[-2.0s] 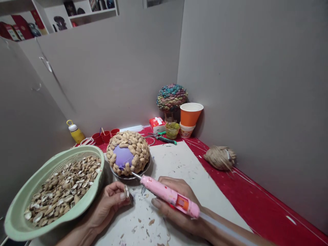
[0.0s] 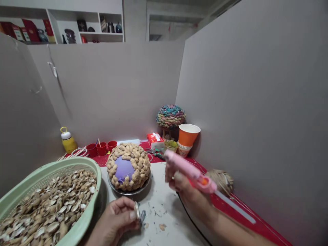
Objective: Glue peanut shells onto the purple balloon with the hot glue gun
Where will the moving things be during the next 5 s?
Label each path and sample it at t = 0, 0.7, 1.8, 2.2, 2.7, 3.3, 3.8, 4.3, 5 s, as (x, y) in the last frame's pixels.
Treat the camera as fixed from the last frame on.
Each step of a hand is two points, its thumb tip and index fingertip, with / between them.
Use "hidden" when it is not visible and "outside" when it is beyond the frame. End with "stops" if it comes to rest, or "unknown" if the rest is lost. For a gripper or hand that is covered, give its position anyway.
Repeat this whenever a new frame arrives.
peanut shell half: (137, 210) (133, 208) (133, 205) (132, 204) (131, 203) (130, 201) (129, 199) (128, 197) (127, 195)
left hand: (138, 211)/(136, 208) (135, 211)/(133, 207) (135, 208)/(131, 205) (134, 207)/(130, 203) (133, 206)/(130, 200) (132, 205)/(127, 198) (130, 202)/(127, 196) (129, 201)/(126, 195) (129, 198)/(125, 194)

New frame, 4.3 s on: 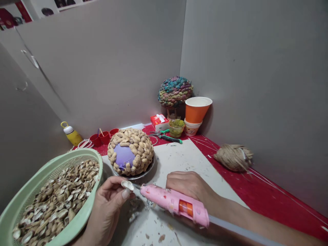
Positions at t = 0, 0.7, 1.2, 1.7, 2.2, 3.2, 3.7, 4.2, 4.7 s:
pink hot glue gun: (173, 203) (173, 203) (174, 205) (172, 205) (171, 205) (171, 205) (189, 181) (165, 117) (154, 128)
peanut shell half: (128, 184) (126, 183) (127, 182) (131, 186) (130, 183) (127, 183) (134, 196) (86, 167) hidden
left hand: (129, 189)/(126, 183) (128, 186)/(125, 182) (128, 187)/(125, 181) (132, 191)/(129, 184) (130, 190)/(127, 183) (128, 188)/(124, 182) (136, 202)/(131, 197) (87, 176)/(90, 173) (109, 155)/(114, 158)
right hand: (168, 197)/(184, 202) (168, 197)/(185, 202) (170, 200)/(186, 202) (170, 201)/(186, 202) (170, 202)/(186, 205) (169, 201)/(186, 204) (170, 180)/(178, 186) (147, 124)/(149, 122) (140, 134)/(141, 133)

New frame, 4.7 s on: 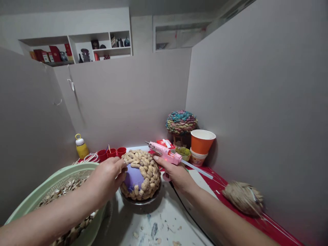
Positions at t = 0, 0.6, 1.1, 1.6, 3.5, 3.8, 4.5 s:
pink hot glue gun: (165, 153) (166, 155) (166, 155) (166, 156) (169, 160) stops
left hand: (123, 172)/(126, 175) (122, 172)/(128, 171) (126, 171)/(128, 174) (127, 171)/(130, 174) (124, 175)/(123, 172) (122, 171)/(123, 161) (124, 169)/(125, 157)
right hand: (153, 157)/(152, 156) (154, 158)/(153, 157) (154, 159)/(153, 158) (155, 159)/(154, 159) (157, 164)/(160, 170) stops

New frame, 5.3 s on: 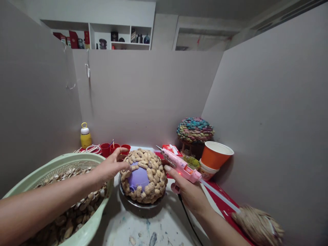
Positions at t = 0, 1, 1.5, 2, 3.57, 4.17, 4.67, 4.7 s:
pink hot glue gun: hidden (181, 168) (179, 164) (177, 160) (209, 153) (241, 152) (302, 157) (316, 156)
shell-covered purple balloon: (143, 176) (143, 176) (143, 176) (143, 172) (149, 162) (155, 159) (162, 155) (160, 153)
left hand: (132, 167)/(131, 152) (132, 169)/(131, 150) (130, 161)/(121, 147) (145, 202)/(131, 165) (149, 194)/(132, 157) unknown

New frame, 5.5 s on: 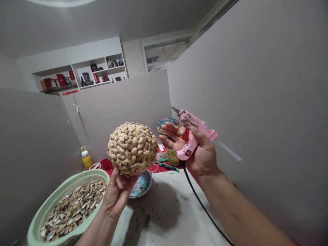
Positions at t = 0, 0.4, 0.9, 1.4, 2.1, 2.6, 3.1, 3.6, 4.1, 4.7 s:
pink hot glue gun: (195, 130) (204, 126) (204, 127) (186, 132) (160, 149) (157, 153) (156, 156) (157, 160) (156, 157) (155, 156)
shell-covered purple balloon: (132, 148) (122, 134) (108, 129) (122, 141) (127, 160) (130, 168) (133, 176) stops
left hand: (117, 163)/(120, 153) (107, 151)/(122, 142) (98, 148)/(118, 139) (114, 159)/(111, 147) (125, 171)/(113, 164) unknown
right hand: (190, 127)/(186, 134) (197, 123)/(195, 129) (199, 121)/(196, 128) (179, 130)/(176, 137) (151, 148)/(152, 152) (150, 152)/(148, 153) (149, 155)/(147, 156) (149, 161)/(148, 163) (149, 157)/(147, 159) (148, 158)/(147, 161)

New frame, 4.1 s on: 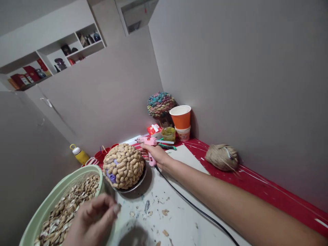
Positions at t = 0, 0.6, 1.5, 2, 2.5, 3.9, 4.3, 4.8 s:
pink hot glue gun: (148, 142) (146, 141) (145, 142) (145, 142) (144, 142) (144, 142) (144, 143) (137, 145)
peanut shell half: hidden (126, 158) (121, 160) (117, 156) (117, 157) hidden (116, 163) (120, 190)
right hand: (140, 144)/(139, 147) (138, 146)/(138, 149) (137, 146)/(135, 150) (137, 146)/(135, 150) (137, 146)/(135, 148) (137, 147)/(134, 144) (137, 147)/(134, 146) (126, 157)/(131, 161)

